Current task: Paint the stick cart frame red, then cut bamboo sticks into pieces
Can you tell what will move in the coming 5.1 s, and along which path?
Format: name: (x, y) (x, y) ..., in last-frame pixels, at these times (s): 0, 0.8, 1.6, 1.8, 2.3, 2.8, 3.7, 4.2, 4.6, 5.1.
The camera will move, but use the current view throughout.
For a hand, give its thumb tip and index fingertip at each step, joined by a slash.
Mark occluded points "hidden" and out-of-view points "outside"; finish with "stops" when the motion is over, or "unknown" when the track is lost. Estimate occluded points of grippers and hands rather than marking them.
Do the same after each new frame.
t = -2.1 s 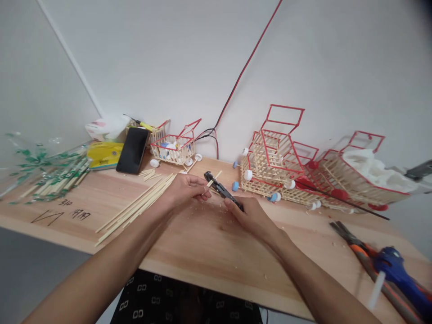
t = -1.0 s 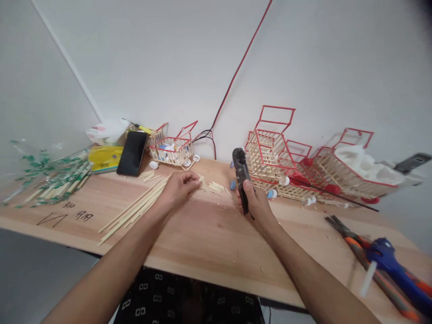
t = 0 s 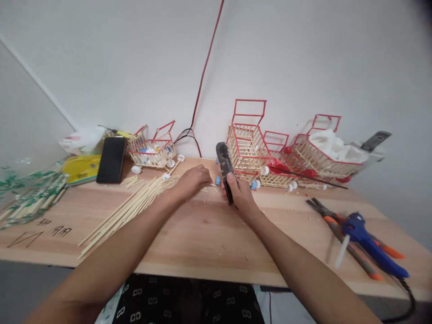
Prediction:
short bamboo stick piece: hidden (215, 179) (215, 188) (216, 187) (216, 183) (209, 177) (146, 171) hidden hidden hidden
left hand: (212, 183)/(211, 186) (220, 181)/(216, 184) (219, 184)/(221, 192) (220, 191)/(221, 195) (219, 189)/(219, 192) (213, 184)/(210, 186) (147, 172)/(146, 175) (203, 179)/(206, 180) unknown
right hand: (229, 174)/(223, 189) (219, 179)/(224, 187) (219, 180)/(221, 183) (218, 180)/(220, 184) (222, 176)/(221, 184) (221, 177)/(220, 183) (218, 180)/(217, 185) stops

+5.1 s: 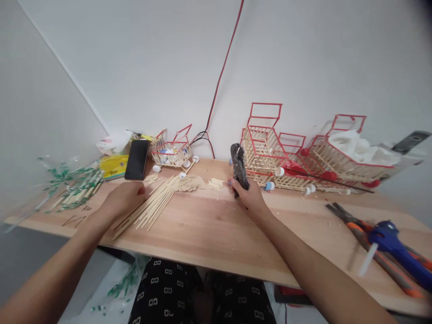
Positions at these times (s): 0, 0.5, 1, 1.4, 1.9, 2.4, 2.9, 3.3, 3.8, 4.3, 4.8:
black cutting pliers: (239, 168) (239, 168) (250, 164) (258, 161) (255, 161) (262, 160) (266, 159) (254, 163) (254, 164) (257, 162) (242, 171)
long bamboo stick: hidden (157, 180) (225, 191) (232, 192) (232, 193) (232, 189) (235, 185) (231, 180) (226, 175) (223, 187) (204, 165)
short bamboo stick piece: hidden hidden hidden hidden hidden (225, 179) (219, 205) (217, 196) (213, 184) (201, 206) (202, 178)
left hand: (145, 195)/(142, 198) (148, 188)/(150, 188) (233, 190)/(232, 192) (216, 177)/(220, 178) (216, 179)/(218, 181) (226, 181)/(225, 182) (225, 202)/(225, 203) (222, 195)/(221, 196) (217, 192)/(213, 194) (209, 208)/(206, 210) (205, 182)/(202, 183)
right hand: (232, 179)/(232, 187) (231, 179)/(231, 186) (235, 176)/(232, 180) (240, 172)/(241, 180) (239, 172)/(241, 182) (243, 171)/(242, 179) (246, 169)/(245, 178) (240, 173)/(237, 179) (239, 175)/(236, 172) (244, 173)/(241, 174) (232, 181)/(230, 174)

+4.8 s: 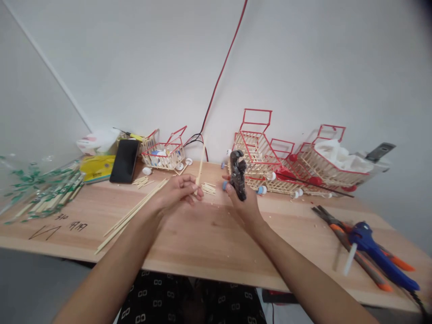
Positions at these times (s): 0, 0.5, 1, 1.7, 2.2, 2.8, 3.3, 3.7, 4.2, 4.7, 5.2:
black cutting pliers: (238, 176) (226, 180) (233, 176) (238, 173) (233, 175) (227, 178) (225, 196) (222, 196) (222, 202) (214, 205) (204, 210)
long bamboo stick: (200, 169) (219, 187) (223, 187) (224, 186) (220, 188) (203, 162) (213, 167) (215, 171) (217, 179) (210, 181) (201, 188)
short bamboo stick piece: (197, 183) (215, 197) (219, 194) (220, 194) (217, 199) (200, 178) (205, 184) (206, 189) (206, 198) (198, 200) (189, 208)
left hand: (201, 186)/(197, 188) (223, 199)/(219, 202) (222, 202)/(224, 204) (224, 201)/(220, 208) (220, 195)/(219, 200) (205, 180)/(203, 184) (209, 188)/(207, 194) (210, 192)/(207, 198) (209, 202)/(208, 206) (197, 206)/(197, 211) (191, 209)/(191, 215)
right hand: (228, 185)/(225, 178) (219, 193)/(218, 194) (223, 187)/(224, 191) (224, 185)/(227, 192) (220, 189)/(222, 193) (224, 188)/(224, 196) (228, 205)/(232, 216) (224, 204)/(234, 218) (222, 208)/(234, 223) (213, 214)/(224, 222) (202, 221)/(218, 222)

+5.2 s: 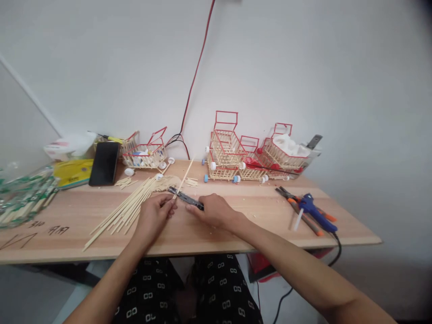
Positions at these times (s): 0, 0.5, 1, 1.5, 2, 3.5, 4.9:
black cutting pliers: (188, 199) (184, 199) (182, 203) (179, 203) (183, 204) (200, 186) (215, 174)
long bamboo stick: (184, 179) (181, 179) (178, 180) (175, 182) (171, 190) (189, 187) hidden
short bamboo stick piece: (174, 198) (171, 199) (168, 202) (166, 203) (165, 205) hidden hidden
left hand: (176, 199)/(177, 205) (174, 201)/(174, 207) (169, 205)/(169, 214) (167, 206)/(167, 215) (165, 207)/(167, 215) (176, 198)/(178, 199) (187, 183)/(189, 183)
right hand: (186, 207)/(201, 209) (183, 208)/(198, 210) (181, 211)/(198, 214) (179, 211)/(196, 214) (183, 213)/(197, 215) (202, 195)/(203, 199) (214, 184)/(211, 190)

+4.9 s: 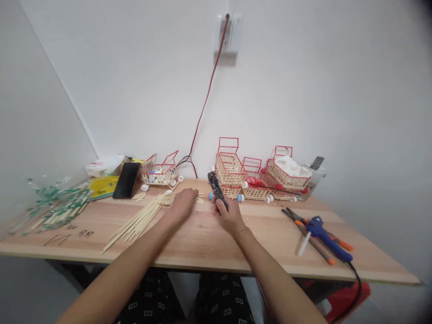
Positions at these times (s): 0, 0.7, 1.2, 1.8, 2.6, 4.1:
long bamboo stick: hidden (186, 209) (185, 206) (213, 203) (209, 202) (209, 205)
left hand: (193, 199)/(195, 199) (172, 216)/(172, 216) (169, 220)/(170, 220) (211, 211)/(211, 218) (210, 205)/(211, 214) (210, 214)/(212, 222)

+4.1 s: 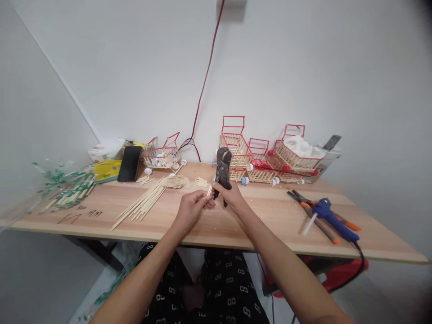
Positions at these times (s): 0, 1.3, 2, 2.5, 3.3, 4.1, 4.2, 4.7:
black cutting pliers: (223, 171) (217, 174) (218, 172) (214, 176) (211, 195) (204, 198) (203, 198) (195, 200)
long bamboo stick: (211, 186) (209, 189) (210, 188) (207, 187) (193, 175) (199, 176) (199, 176) (195, 184)
short bamboo stick piece: (209, 192) (208, 195) (209, 192) (201, 190) (187, 186) (189, 190) (189, 191) hidden
left hand: (212, 195)/(214, 204) (211, 198)/(214, 205) (206, 193)/(211, 199) (210, 193)/(211, 196) (186, 191)/(189, 199) (183, 196)/(184, 201) (182, 197)/(183, 202) (179, 205)/(182, 207)
right hand: (211, 182)/(215, 190) (208, 186)/(212, 194) (209, 186)/(214, 192) (206, 189)/(207, 187) (210, 200)/(216, 211) (201, 201)/(210, 213) (200, 202)/(211, 214) (194, 204)/(210, 218)

